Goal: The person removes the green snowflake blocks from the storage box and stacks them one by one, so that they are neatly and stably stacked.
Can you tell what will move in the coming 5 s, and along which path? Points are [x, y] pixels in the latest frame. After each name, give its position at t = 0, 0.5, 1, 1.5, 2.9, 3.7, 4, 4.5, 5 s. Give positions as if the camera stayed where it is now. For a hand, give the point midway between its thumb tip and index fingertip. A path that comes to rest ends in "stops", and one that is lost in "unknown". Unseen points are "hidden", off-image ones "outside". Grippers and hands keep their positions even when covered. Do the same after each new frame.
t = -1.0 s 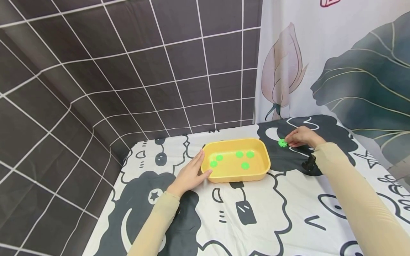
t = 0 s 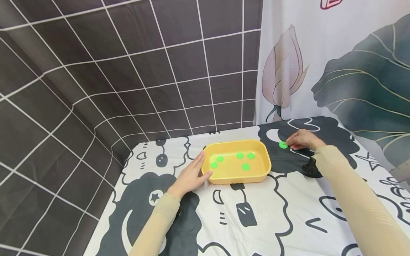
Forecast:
right hand: [289, 144] [290, 145] [289, 145] [289, 145] [269, 127] [239, 136] [235, 140] [228, 145] [224, 152]

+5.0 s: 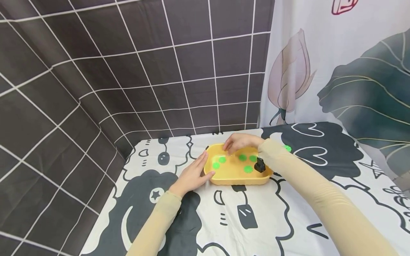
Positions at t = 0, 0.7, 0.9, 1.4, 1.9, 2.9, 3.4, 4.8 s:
green snowflake block: [222, 159] [222, 159] [222, 159] [222, 159] [224, 164] [225, 165] [226, 162] [254, 136]
right hand: [228, 153] [225, 158] [225, 159] [226, 162] [226, 166] [229, 167] [230, 162] [259, 135]

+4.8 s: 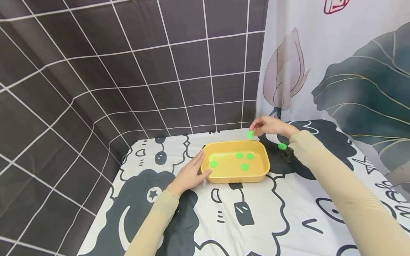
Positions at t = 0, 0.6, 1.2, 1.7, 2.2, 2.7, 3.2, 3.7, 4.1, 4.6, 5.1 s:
green snowflake block: [250, 134] [273, 130] [281, 135] [282, 142] [283, 145] stops
right hand: [255, 133] [277, 128] [287, 132] [290, 139] stops

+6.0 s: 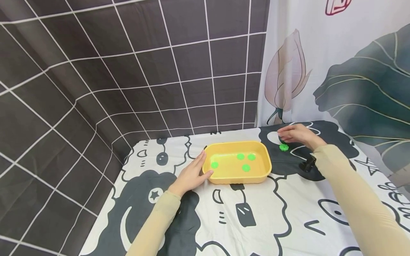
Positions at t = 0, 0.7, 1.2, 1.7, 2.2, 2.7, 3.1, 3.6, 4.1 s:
right hand: [282, 133] [261, 130] [242, 135] [230, 142] [226, 147] [222, 157] [221, 161] [218, 163] [217, 167]

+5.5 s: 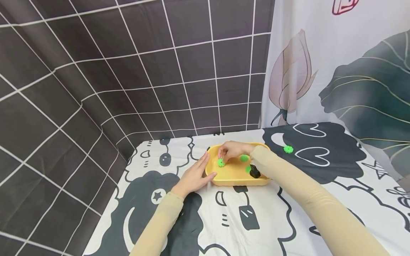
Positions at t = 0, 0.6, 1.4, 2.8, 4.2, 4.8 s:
green snowflake block: [221, 163] [223, 157] [234, 146] [268, 131] [285, 140] [288, 145]
right hand: [225, 161] [228, 155] [240, 144] [275, 130] [293, 138] [296, 143]

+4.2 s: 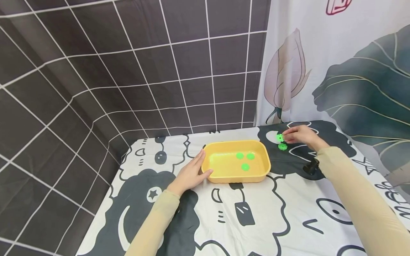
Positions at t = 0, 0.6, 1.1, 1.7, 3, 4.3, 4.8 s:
green snowflake block: [280, 138] [282, 143] [282, 145] stops
right hand: [287, 136] [290, 141] [290, 143] [291, 144] [291, 144] [285, 135] [274, 133]

